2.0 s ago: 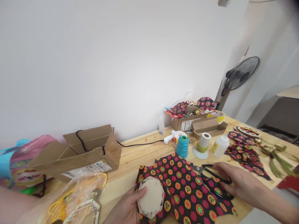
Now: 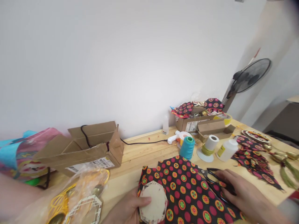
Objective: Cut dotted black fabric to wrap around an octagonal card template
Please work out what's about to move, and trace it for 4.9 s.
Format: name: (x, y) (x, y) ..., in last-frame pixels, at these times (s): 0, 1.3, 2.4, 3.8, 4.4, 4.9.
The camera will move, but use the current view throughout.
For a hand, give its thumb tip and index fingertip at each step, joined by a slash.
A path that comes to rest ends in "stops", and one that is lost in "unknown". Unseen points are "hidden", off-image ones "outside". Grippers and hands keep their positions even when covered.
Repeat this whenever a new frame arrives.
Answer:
black fabric with colorful dots: (186, 192) (194, 191) (194, 193) (189, 194) (191, 191) (191, 186)
large black scissors: (216, 183) (225, 187) (225, 187) (223, 183) stops
left hand: (154, 203)/(157, 177) (152, 194)/(157, 184) (153, 206)/(159, 186) (152, 208)/(158, 179) unknown
right hand: (225, 186)/(215, 177) outside/(151, 183) outside/(150, 183) (234, 189)/(222, 175) (140, 201)/(137, 188) (155, 200)/(151, 183)

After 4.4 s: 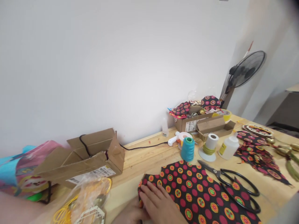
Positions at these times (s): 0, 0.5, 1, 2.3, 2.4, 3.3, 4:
octagonal card template: (156, 209) (156, 207) (156, 207) (151, 192) stops
black fabric with colorful dots: (194, 194) (193, 189) (194, 189) (190, 186) (191, 186) (186, 192) (188, 191)
right hand: (142, 209)/(139, 196) (158, 207)/(153, 189) (165, 206)/(154, 194) (163, 205)/(153, 179) (160, 209)/(152, 179) (154, 177)/(152, 168) (156, 179)/(153, 169)

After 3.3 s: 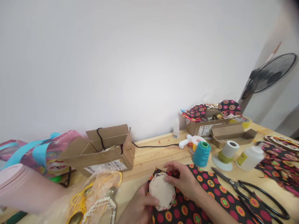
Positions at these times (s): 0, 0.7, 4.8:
octagonal card template: (162, 191) (162, 192) (166, 205)
black fabric with colorful dots: (201, 198) (203, 198) (187, 192)
large black scissors: (249, 193) (249, 193) outside
left hand: (163, 203)/(162, 175) (163, 188)/(164, 176) (165, 208)/(156, 198)
right hand: (166, 177)/(164, 168) (167, 179)/(165, 169) (214, 214)/(191, 200)

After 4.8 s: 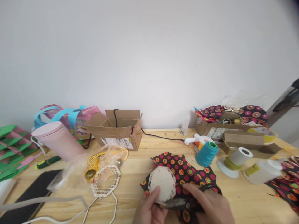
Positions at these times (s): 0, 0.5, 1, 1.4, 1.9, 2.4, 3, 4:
octagonal card template: (162, 185) (172, 198) (186, 196) (186, 194) (187, 201) (187, 201) (182, 197) (180, 193)
black fabric with colorful dots: (183, 180) (189, 188) (197, 184) (194, 181) (193, 180) (193, 181) (192, 185) (190, 183)
large black scissors: (189, 203) (230, 206) (221, 217) (217, 209) (216, 205) (214, 204) (223, 209) (212, 210)
left hand: (160, 186)/(153, 177) (171, 201)/(162, 191) (184, 198)/(173, 188) (185, 199)/(170, 186) (179, 184)/(187, 184) (185, 192)/(191, 181) (182, 191)/(188, 180) (179, 185)/(186, 181)
right hand: (206, 204)/(186, 186) (222, 206)/(217, 193) (201, 206)/(208, 202) (198, 202)/(211, 194) (200, 202)/(209, 191) (200, 204)/(207, 190) (209, 200)/(218, 192) (194, 201)/(201, 195)

